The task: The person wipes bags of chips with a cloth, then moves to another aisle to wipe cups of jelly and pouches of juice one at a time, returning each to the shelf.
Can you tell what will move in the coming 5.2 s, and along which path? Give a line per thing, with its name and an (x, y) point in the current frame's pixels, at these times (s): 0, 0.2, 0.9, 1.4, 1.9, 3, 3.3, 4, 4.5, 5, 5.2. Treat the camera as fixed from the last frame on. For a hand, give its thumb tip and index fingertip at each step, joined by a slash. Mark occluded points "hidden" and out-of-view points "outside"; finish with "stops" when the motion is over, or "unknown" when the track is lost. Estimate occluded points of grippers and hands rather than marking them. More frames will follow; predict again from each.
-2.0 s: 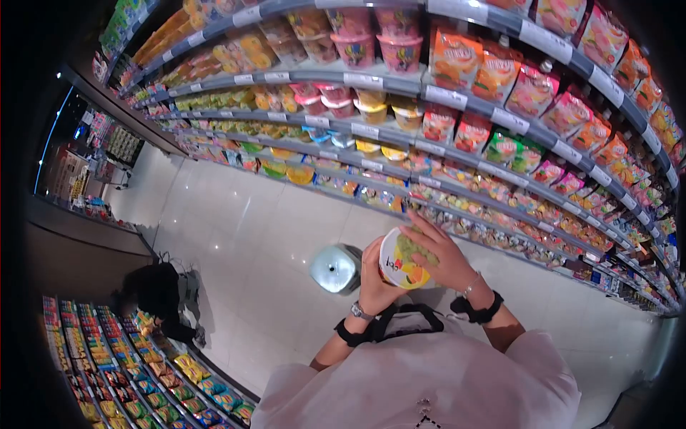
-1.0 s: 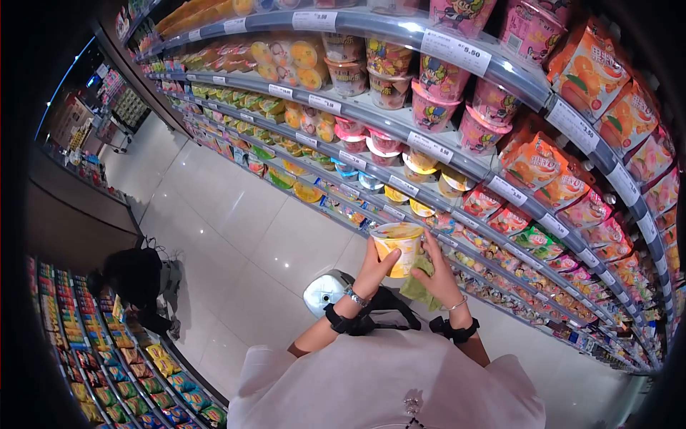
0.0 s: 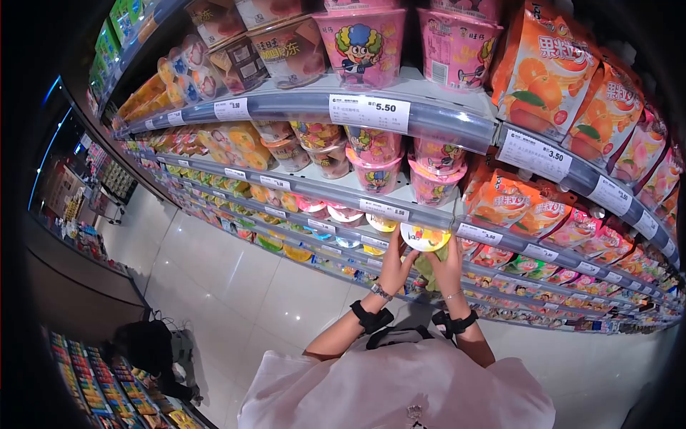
green cleaning cloth: (429, 268) (430, 256) (428, 261) (428, 287) (426, 298) (356, 301) (345, 327) (391, 305) (414, 303) (407, 311) (411, 314)
jelly cup with yellow and white lid: (381, 222) (381, 222) (381, 222) (384, 219) (381, 222) (347, 325) (323, 319) (316, 291) (373, 234) (385, 221) (389, 223)
left hand: (418, 252)/(402, 225) (418, 241)/(404, 220) (413, 251)/(410, 224) (399, 218)/(372, 208) (400, 231)/(359, 213) (366, 333)/(321, 316) (340, 331)/(297, 317) (321, 296)/(300, 289) (390, 253)/(352, 230) (401, 223)/(370, 203) (403, 224)/(377, 205)
right hand: (425, 252)/(446, 229) (426, 241)/(446, 228) (430, 247)/(448, 233) (431, 275)/(443, 254) (430, 284)/(437, 265) (357, 330)/(337, 316) (362, 348)/(335, 345) (402, 302)/(387, 293) (426, 305)/(411, 291) (419, 315)/(407, 298) (421, 319)/(412, 302)

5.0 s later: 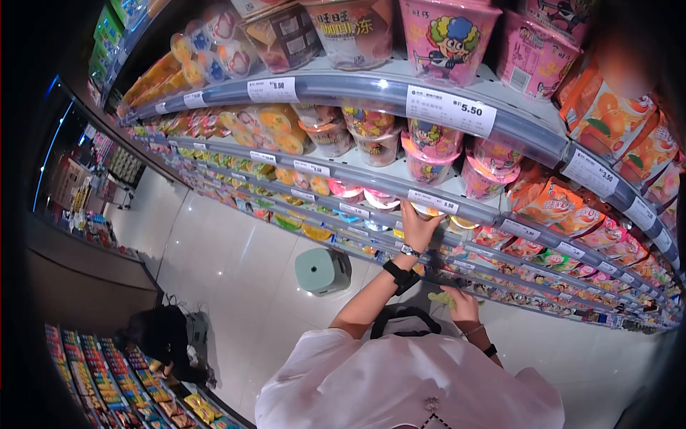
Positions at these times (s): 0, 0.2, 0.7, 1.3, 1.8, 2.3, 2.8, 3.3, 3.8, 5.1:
green cleaning cloth: (443, 299) (446, 303) (434, 310) (422, 311) (417, 310) (410, 286) (288, 265) (278, 252) (313, 273) (388, 330)
jelly cup with pink and white lid: (381, 198) (381, 198) (381, 198) (379, 198) (379, 196) (352, 245) (282, 267) (284, 273) (283, 246) (384, 193)
left hand: (441, 213)/(412, 191) (442, 213)/(417, 193) (436, 213)/(413, 194) (394, 207)/(358, 186) (394, 204)/(354, 182) (363, 267)/(327, 237) (301, 282)/(264, 264) (301, 287)/(262, 259) (289, 257)/(276, 235) (395, 204)/(374, 184)
right hand: (453, 304)/(444, 287) (455, 307)/(448, 291) (444, 315)/(434, 298) (431, 315)/(421, 299) (424, 312)/(416, 300) (423, 286)/(427, 271) (293, 306)/(269, 295) (286, 278)/(270, 267) (312, 257)/(310, 247) (401, 321)/(404, 316)

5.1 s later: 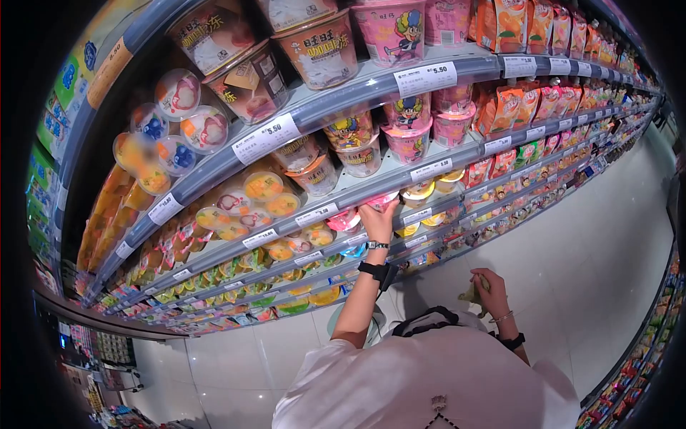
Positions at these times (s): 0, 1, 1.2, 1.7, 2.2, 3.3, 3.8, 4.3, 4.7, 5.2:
green cleaning cloth: (473, 293) (444, 293) (436, 292) (414, 295) (408, 292) (440, 299) (433, 306) (437, 314) (442, 316) (439, 242)
brown coffee jelly cup: (297, 153) (297, 153) (297, 153) (297, 153) (297, 153) (295, 149) (295, 150) (296, 155) (296, 162) (325, 228)
left hand: (396, 202)/(367, 199) (302, 208)/(265, 191) (297, 211)/(259, 193) (269, 201)/(229, 185) (269, 210)/(234, 186) (308, 137)/(263, 149) (316, 141)/(266, 154) (319, 144)/(261, 158) (326, 157)/(256, 171) (284, 252)/(303, 215)
right hand: (476, 277)/(474, 273) (446, 288)/(439, 279) (436, 285)/(432, 277) (408, 290)/(406, 284) (402, 289)/(399, 284) (439, 297)/(432, 288) (430, 305)/(424, 298) (433, 312)/(429, 307) (438, 317)/(434, 312) (463, 216)/(448, 212)

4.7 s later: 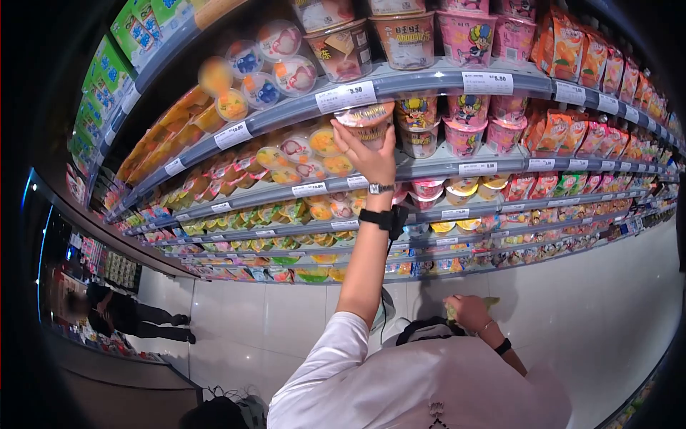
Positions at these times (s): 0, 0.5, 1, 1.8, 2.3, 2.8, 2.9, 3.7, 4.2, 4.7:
green cleaning cloth: (453, 310) (470, 232) (403, 188) (469, 242) (499, 231) (495, 230) (493, 231) (494, 232) (488, 241) (482, 250)
brown coffee jelly cup: (366, 124) (376, 185) (374, 189) (372, 197) (372, 129) (363, 133) (361, 136) (361, 126) (358, 128) (370, 119)
left hand: (391, 128)/(331, 121) (336, 192)/(360, 169) (421, 233)/(355, 187) (404, 210)/(332, 194) (406, 136)/(339, 130) (389, 133)/(336, 133) (385, 136)/(337, 140) (378, 124)/(333, 120) (361, 130)/(329, 124) (384, 122)/(351, 115)
right hand: (449, 309)/(447, 303) (496, 213)/(484, 207) (406, 244)/(387, 225) (485, 218)/(475, 224) (506, 213)/(500, 216) (496, 217)/(490, 220) (494, 217)/(489, 220) (494, 219)/(489, 221) (488, 228)/(483, 229) (482, 236)/(479, 237)

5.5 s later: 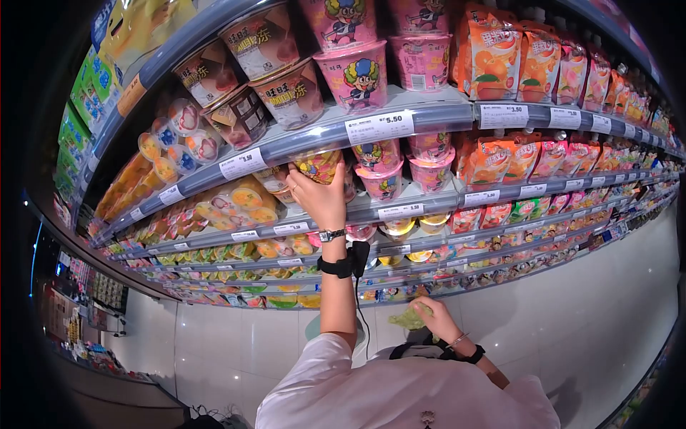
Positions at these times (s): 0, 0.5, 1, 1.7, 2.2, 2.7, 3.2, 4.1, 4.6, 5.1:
green cleaning cloth: (409, 317) (406, 329) (414, 333) (398, 308) (408, 312) (389, 320) (457, 307) (449, 315) (428, 319) (408, 331)
yellow cartoon jelly cup: (318, 166) (319, 165) (317, 190) (398, 333) (405, 345) (366, 290) (326, 227) (307, 170) (305, 183) (310, 182)
left hand: (339, 163)/(292, 164) (343, 168)/(293, 161) (347, 215)/(292, 205) (416, 354)/(386, 296) (424, 349)/(409, 300) (412, 350)/(406, 317) (352, 255)/(312, 223) (340, 177)/(279, 169) (342, 192)/(276, 193) (343, 191)/(285, 187)
right hand: (414, 306)/(412, 304) (408, 318)/(408, 314) (419, 319)/(415, 320) (396, 362)/(383, 313) (402, 348)/(390, 319) (384, 351)/(372, 329) (466, 306)/(464, 300) (452, 313)/(455, 310) (432, 318)/(437, 310) (404, 321)/(407, 303)

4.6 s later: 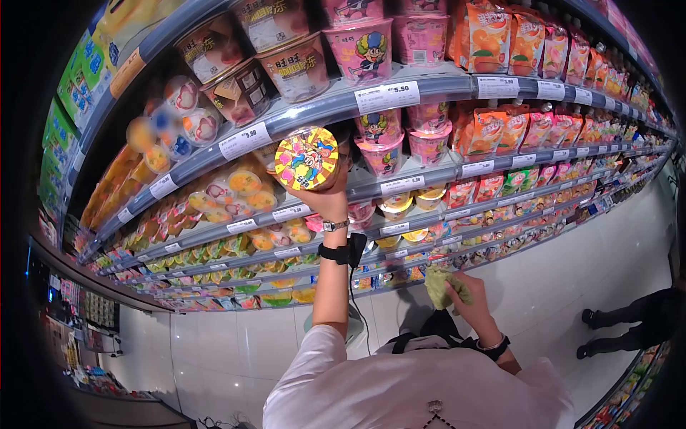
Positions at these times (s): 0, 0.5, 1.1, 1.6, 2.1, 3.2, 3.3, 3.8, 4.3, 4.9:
green cleaning cloth: (443, 287) (425, 302) (343, 176) (335, 174) (353, 192) (355, 186) (354, 186) (354, 189) (355, 186) (350, 184)
yellow cartoon jelly cup: (309, 160) (313, 158) (305, 290) (284, 262) (308, 171) (304, 162) (305, 161) (303, 163) (304, 159) (298, 153)
left hand: (347, 166)/(278, 171) (348, 165)/(288, 165) (340, 294)/(318, 283) (319, 275)/(299, 260) (338, 193)/(283, 179) (332, 182)/(280, 167) (333, 180)/(283, 166) (334, 183)/(279, 167) (327, 181)/(270, 164) (317, 173)/(262, 163)
right hand: (446, 286)/(450, 278) (419, 293)/(420, 274) (347, 165)/(333, 139) (350, 167)/(332, 149) (354, 179)/(337, 150) (354, 170)/(337, 155) (354, 169)/(337, 154) (354, 173)/(336, 157) (359, 171)/(343, 153) (359, 185)/(350, 149)

